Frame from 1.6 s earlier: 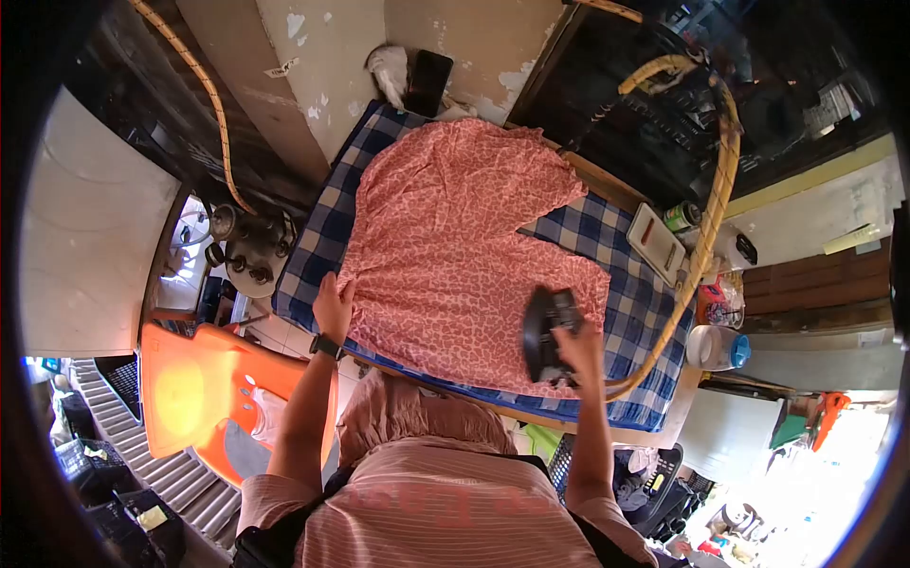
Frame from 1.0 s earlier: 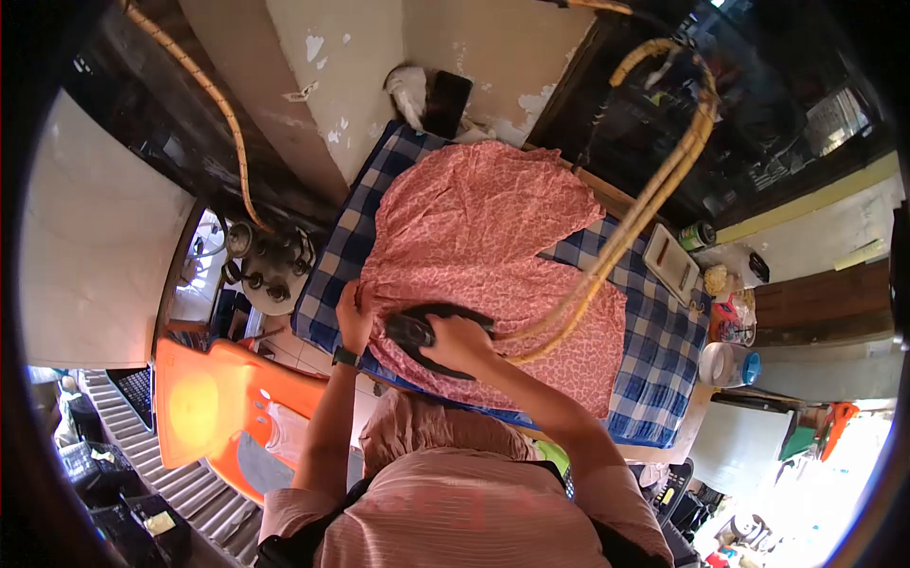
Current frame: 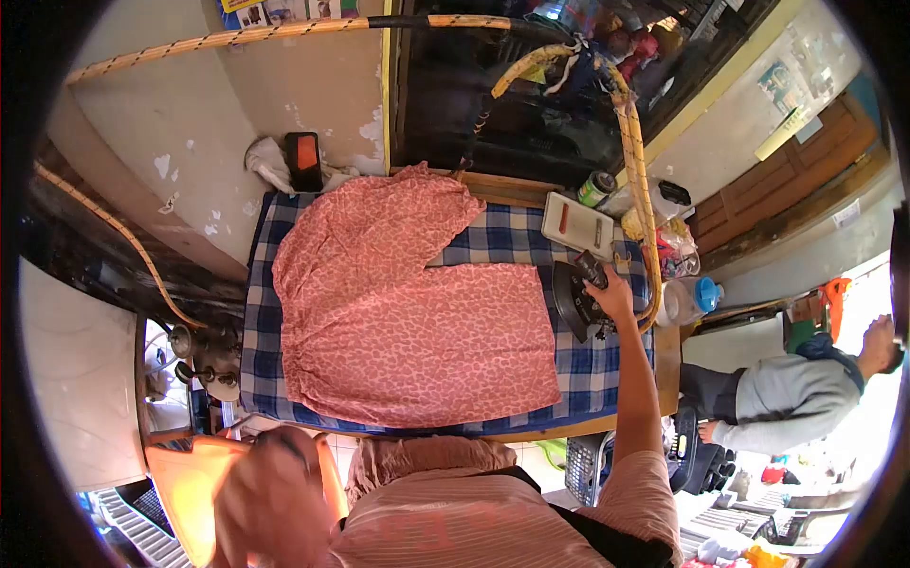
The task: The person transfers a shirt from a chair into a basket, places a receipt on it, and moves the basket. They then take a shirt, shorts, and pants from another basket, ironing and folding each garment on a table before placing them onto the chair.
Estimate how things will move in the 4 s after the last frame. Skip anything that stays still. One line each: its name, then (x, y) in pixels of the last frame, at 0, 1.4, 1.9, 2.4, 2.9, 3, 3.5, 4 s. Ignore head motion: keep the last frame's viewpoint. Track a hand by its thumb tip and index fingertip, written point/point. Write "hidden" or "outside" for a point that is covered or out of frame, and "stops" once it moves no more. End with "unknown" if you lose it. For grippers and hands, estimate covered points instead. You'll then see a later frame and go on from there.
pink leopard-print shorts: (405, 305) (373, 270) (398, 304) (433, 348) stops
left hand: (313, 442)/(295, 428) (281, 224)/(278, 221) (268, 285)/(264, 270) (304, 397)/(308, 391) (311, 383)/(297, 376) (307, 376)/(294, 373) (284, 357)/(278, 373) (390, 330)/(383, 312)
right hand: (586, 283)/(603, 262) (410, 166)/(415, 162) (554, 213)/(547, 195) (560, 385)/(557, 382) (548, 395)/(544, 387) (550, 392)/(546, 384) (579, 384)/(572, 374) (541, 329)/(542, 321)

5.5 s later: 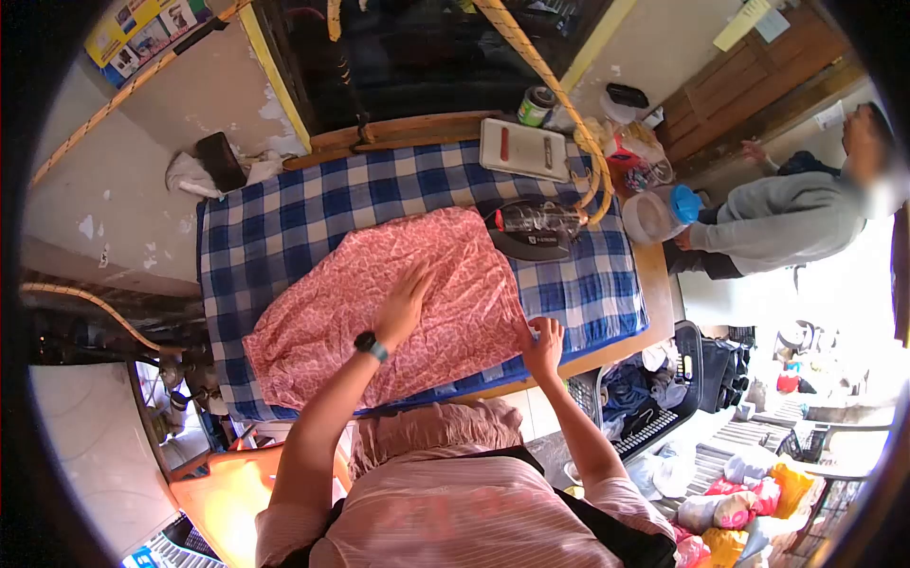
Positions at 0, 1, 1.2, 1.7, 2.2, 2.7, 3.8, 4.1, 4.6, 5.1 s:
pink leopard-print shorts: (391, 310) (384, 311) (384, 311) (384, 311) (384, 311) (380, 309) (377, 308) (377, 321) (380, 322) (372, 320)
black steam iron: (533, 229) (533, 229) (533, 229) (523, 237) (460, 363) (485, 363) (381, 370) (488, 297) (288, 369) (407, 283)
left hand: (418, 293)/(433, 266) (492, 283)/(486, 253) (524, 350)/(534, 322) (358, 396)/(342, 396) (326, 389)/(309, 406) (278, 381)/(267, 393) (267, 355)/(244, 357) (259, 350)/(245, 356) (239, 351)/(237, 353) (242, 345)/(242, 349)
right hand: (520, 324)/(532, 320) (538, 315)/(543, 297) (541, 226)/(536, 191) (518, 238)/(528, 223) (459, 361)/(465, 336) (490, 358)/(484, 335) (384, 365)/(391, 330) (490, 282)/(503, 277) (290, 375)/(296, 355) (415, 268)/(435, 259)

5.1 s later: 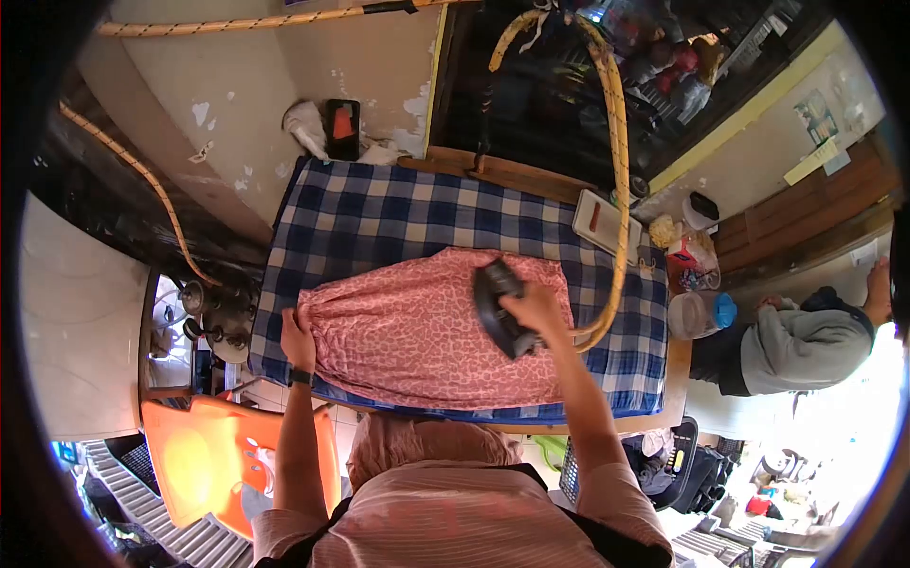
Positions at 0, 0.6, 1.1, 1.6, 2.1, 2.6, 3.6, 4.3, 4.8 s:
pink leopard-print shorts: (434, 331) (447, 335) (435, 333) (453, 328) (456, 330) (452, 345) (444, 356) (442, 353) (452, 343)
black steam iron: (503, 307) (416, 333) (462, 276) (614, 303) (632, 298) (632, 298) (600, 292) (391, 322) (606, 321)
left hand: (302, 306)/(297, 309) (311, 293)/(299, 298) (312, 287)/(301, 288) (320, 282)/(299, 270) (398, 264)/(403, 243) (314, 295)/(314, 285) (381, 341)/(375, 313) (313, 306)/(297, 301) (313, 311)/(297, 309)
right hand: (505, 297)/(521, 296) (417, 344)/(410, 315) (458, 263)/(477, 257) (617, 289)/(628, 282) (580, 252)/(587, 234) (564, 304)/(561, 295) (599, 277)/(606, 282) (379, 317)/(399, 308) (611, 301)/(617, 319)

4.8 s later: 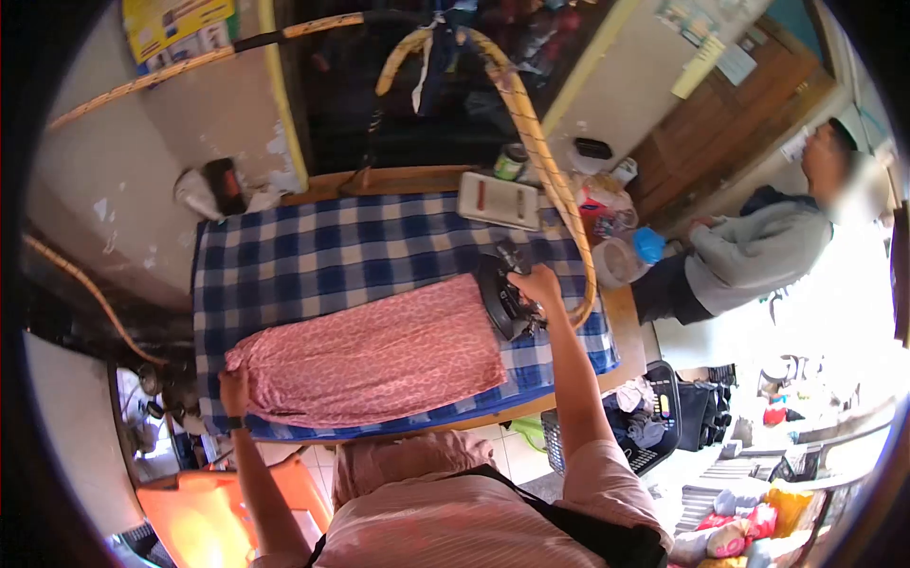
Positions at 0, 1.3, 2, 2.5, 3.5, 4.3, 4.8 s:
pink leopard-print shorts: (370, 358) (422, 354) (416, 361) (416, 361) (427, 368) (335, 357) (338, 370)
black steam iron: (506, 293) (480, 315) (374, 328) (392, 429) (522, 293) (522, 293) (512, 297)
left hand: (240, 361)/(228, 364) (359, 308)/(352, 306) (381, 410)/(367, 412) (308, 427)/(300, 424) (388, 403)/(373, 403) (351, 429)/(349, 406) (366, 435)/(355, 434)
right hand: (508, 272)/(523, 288) (484, 309)/(487, 281) (377, 315)/(387, 304) (388, 437)/(375, 414) (360, 321)/(352, 307) (425, 334)/(415, 333) (523, 290)/(516, 264)

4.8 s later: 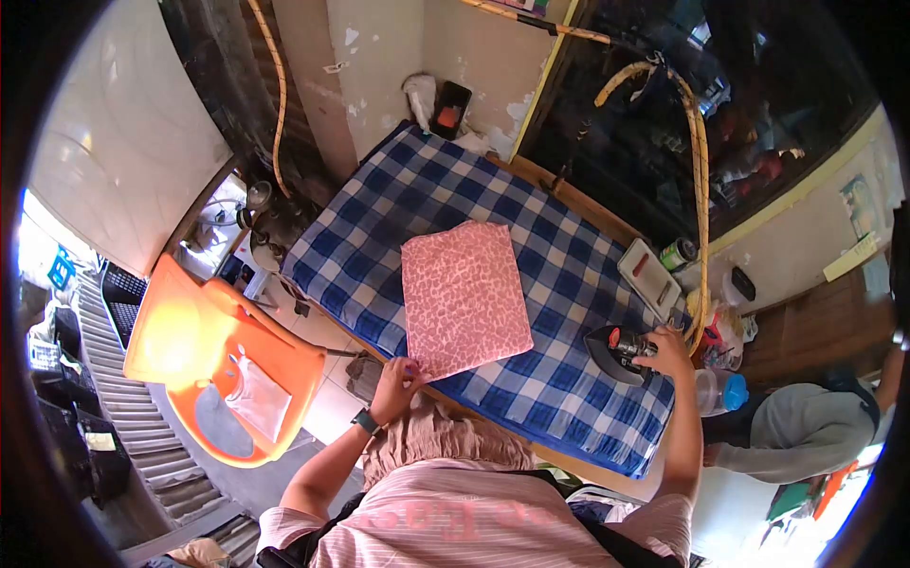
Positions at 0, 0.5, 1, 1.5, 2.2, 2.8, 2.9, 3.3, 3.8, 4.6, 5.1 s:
pink leopard-print shorts: (464, 301) (459, 294) (442, 296) (456, 270) (459, 301) (322, 416) (281, 431) (204, 396) (252, 394) (248, 375) (248, 375)
black steam iron: (623, 354) (600, 324) (465, 247) (399, 333) (604, 347) stops
left hand: (423, 374)/(415, 367) (404, 257)/(398, 256) (401, 237)/(396, 238) (396, 234)/(390, 234) (421, 356)/(409, 353) (272, 433)/(301, 416) (251, 444)/(271, 433) (209, 443)/(206, 423) (266, 438)/(269, 439) (289, 434)/(285, 433) (429, 459)/(429, 451)
right hand: (635, 354)/(643, 330) (602, 317)/(610, 322) (469, 237)/(478, 238) (404, 328)/(420, 300) (529, 324)/(544, 313) (374, 356)/(378, 333) (313, 376)/(319, 357) (229, 384)/(231, 375) (295, 393)/(298, 388) (436, 514)/(438, 512) (556, 547)/(559, 549)

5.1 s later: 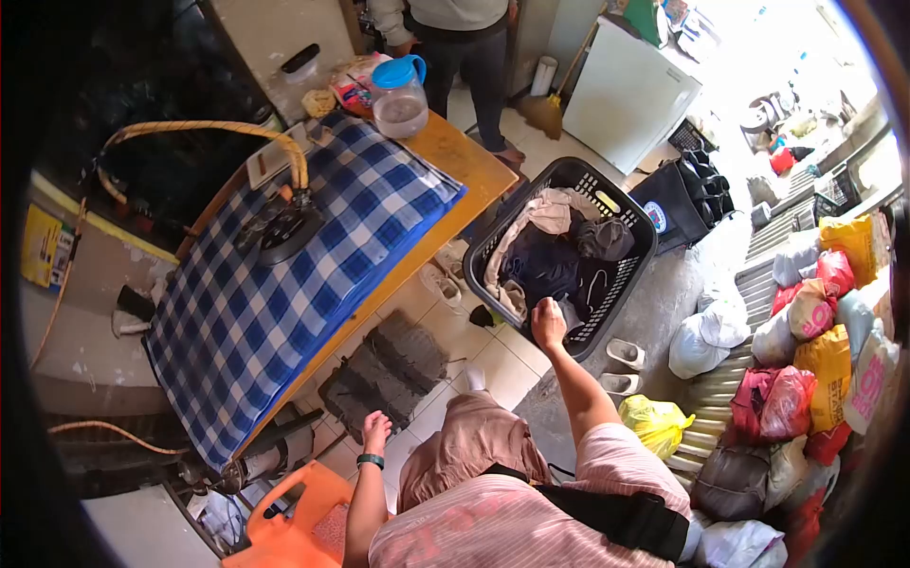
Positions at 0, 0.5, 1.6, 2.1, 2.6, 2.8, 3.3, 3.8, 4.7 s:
navy blue shorts: (543, 266) (543, 266) (421, 279) (226, 326) (245, 346) (251, 347) (178, 298) (137, 272) (153, 290)
left hand: (382, 412)/(380, 408) (405, 424)/(401, 421) (418, 299)/(410, 268) (189, 338)/(188, 327) (205, 328)/(198, 324) (228, 310)/(206, 294) (109, 287)/(114, 284) (67, 280)/(70, 279) (96, 283)/(94, 283)
right hand: (535, 306)/(540, 303) (551, 247)/(551, 239) (405, 338)/(413, 320) (259, 410)/(229, 365) (245, 332)/(231, 305) (241, 341)/(227, 320) (160, 258)/(160, 254) (113, 225)/(111, 214) (127, 282)/(121, 276)

